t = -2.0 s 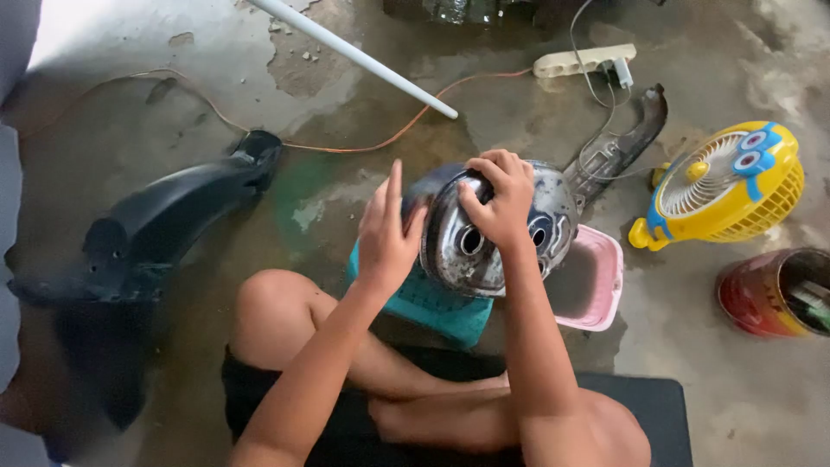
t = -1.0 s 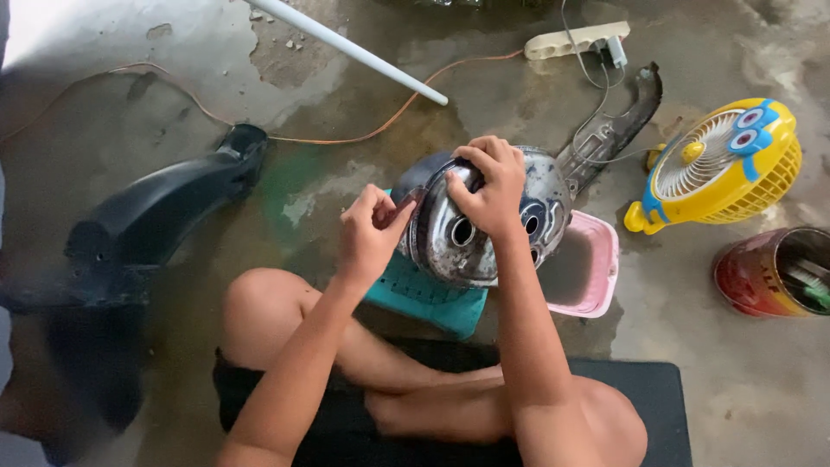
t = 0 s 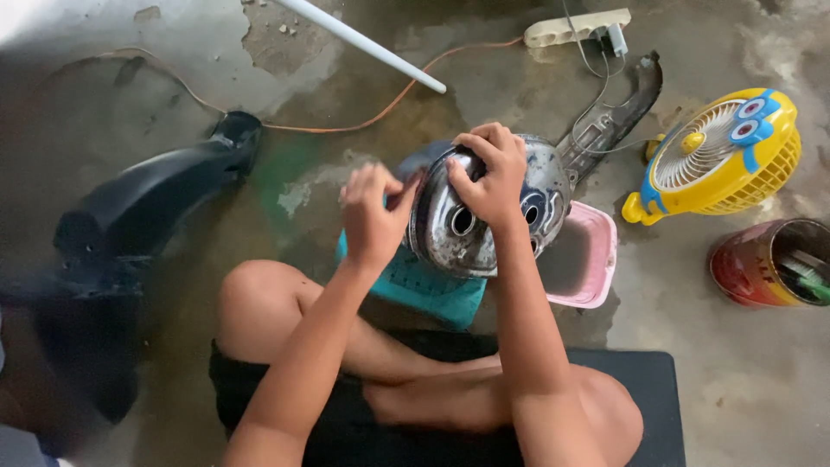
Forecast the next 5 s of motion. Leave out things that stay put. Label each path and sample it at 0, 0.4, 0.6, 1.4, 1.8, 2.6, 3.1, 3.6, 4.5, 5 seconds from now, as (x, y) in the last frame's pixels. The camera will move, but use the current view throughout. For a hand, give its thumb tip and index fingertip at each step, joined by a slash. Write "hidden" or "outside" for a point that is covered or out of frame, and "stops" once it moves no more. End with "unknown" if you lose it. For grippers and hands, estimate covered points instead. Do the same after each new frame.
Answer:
small piece of sandpaper: (407, 185) (406, 201) (410, 189) (409, 196) (407, 198) (404, 204) (411, 196) (413, 178) (403, 176) (406, 190)
left hand: (417, 181)/(394, 192) (412, 202)/(391, 208) (416, 185)/(396, 189) (417, 195)/(395, 190) (413, 200)/(391, 207) (406, 208)/(390, 208) (412, 198)/(396, 204) (414, 185)/(400, 185) (417, 173)/(388, 137) (421, 185)/(379, 145)

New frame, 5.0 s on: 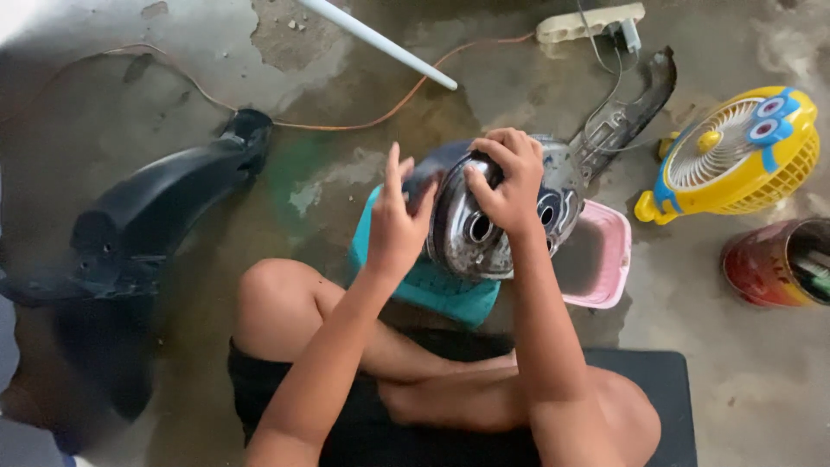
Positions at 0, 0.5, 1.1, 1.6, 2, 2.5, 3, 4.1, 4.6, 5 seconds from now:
small piece of sandpaper: (420, 191) (420, 203) (422, 196) (419, 200) (416, 205) (410, 201) (408, 199) (415, 208) (413, 207) (407, 220)
left hand: (435, 186)/(394, 144) (432, 198)/(398, 151) (434, 191)/(403, 143) (430, 198)/(399, 150) (423, 210)/(399, 168) (418, 198)/(404, 184) (421, 190)/(405, 182) (423, 207)/(418, 175) (423, 198)/(404, 164) (417, 211)/(387, 178)

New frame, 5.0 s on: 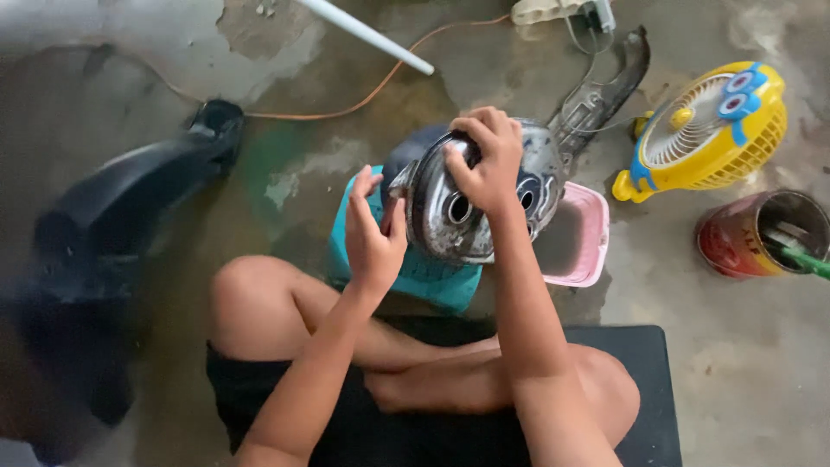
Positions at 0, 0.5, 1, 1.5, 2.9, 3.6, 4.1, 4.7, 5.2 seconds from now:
small piece of sandpaper: (390, 210) (392, 190) (393, 174) (389, 166) (376, 181) (383, 202) (372, 226) (374, 198) (377, 191)
left hand: (400, 200)/(367, 168) (403, 186)/(374, 152) (408, 170)/(363, 123) (406, 158)/(373, 121) (393, 174)/(369, 142) (398, 197)/(378, 169) (387, 215)/(368, 191) (389, 187)/(365, 161) (390, 182)/(370, 157)

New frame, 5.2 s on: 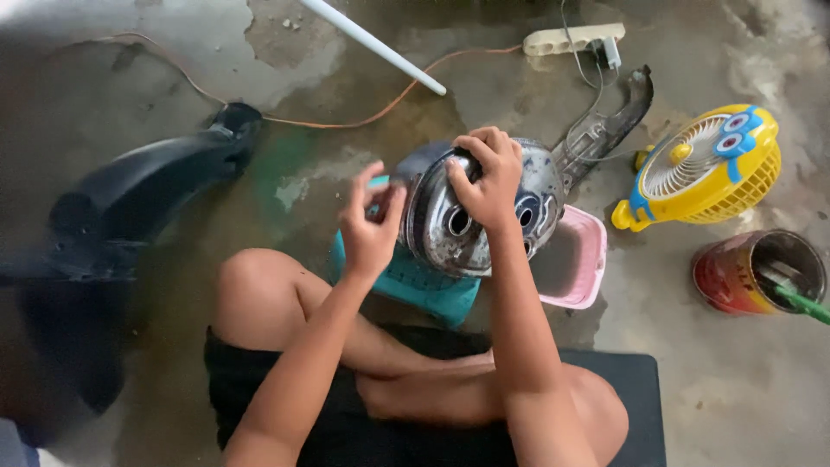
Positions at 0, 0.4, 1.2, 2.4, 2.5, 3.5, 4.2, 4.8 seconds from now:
small piece of sandpaper: (386, 198) (390, 200) (392, 191) (384, 223) (391, 200) (390, 201) (391, 209) (392, 184)
left hand: (400, 191)/(382, 166) (404, 194)/(386, 166) (407, 184)/(390, 156) (399, 219)/(380, 196) (404, 195)/(382, 169) (402, 189)/(383, 168) (405, 200)/(390, 185) (405, 174)/(390, 158)

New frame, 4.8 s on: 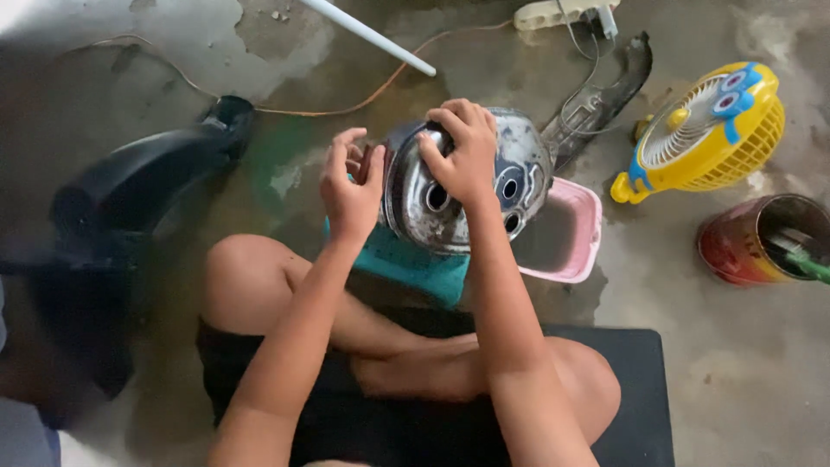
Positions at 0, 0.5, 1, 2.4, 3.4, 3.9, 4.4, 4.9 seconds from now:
small piece of sandpaper: (367, 160) (371, 169) (368, 194) (383, 176) (384, 165) (385, 161) (389, 149) (389, 148)
left hand: (380, 148)/(364, 132) (384, 157)/(363, 139) (382, 185)/(354, 166) (390, 180)/(382, 165) (395, 162)/(387, 130) (397, 154)/(387, 123) (400, 140)/(388, 112) (401, 142)/(387, 115)

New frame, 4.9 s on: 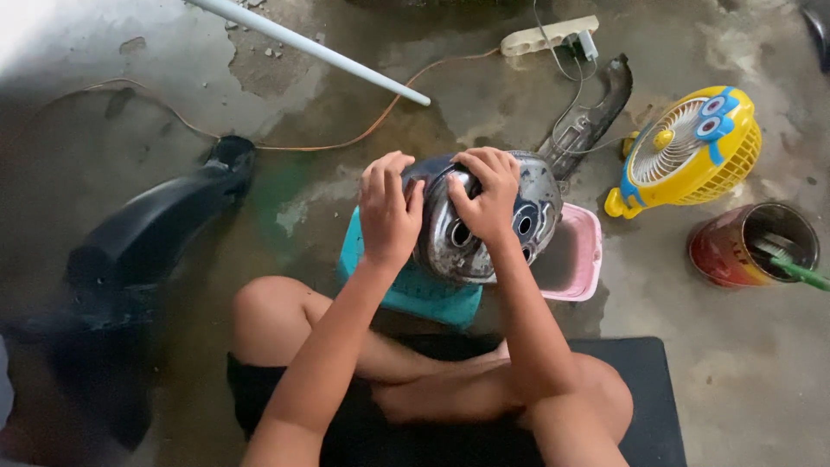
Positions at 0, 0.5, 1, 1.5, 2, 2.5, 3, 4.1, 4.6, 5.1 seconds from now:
small piece of sandpaper: (410, 189) (408, 200) (405, 208) (401, 209) (402, 209) (396, 222) (398, 221) (397, 259) stops
left hand: (420, 182)/(408, 159) (416, 193)/(407, 174) (415, 204)/(405, 189) (412, 209)/(401, 193) (410, 209)/(401, 194) (408, 217)/(391, 203) (407, 214)/(396, 205) (408, 249)/(393, 240) stops

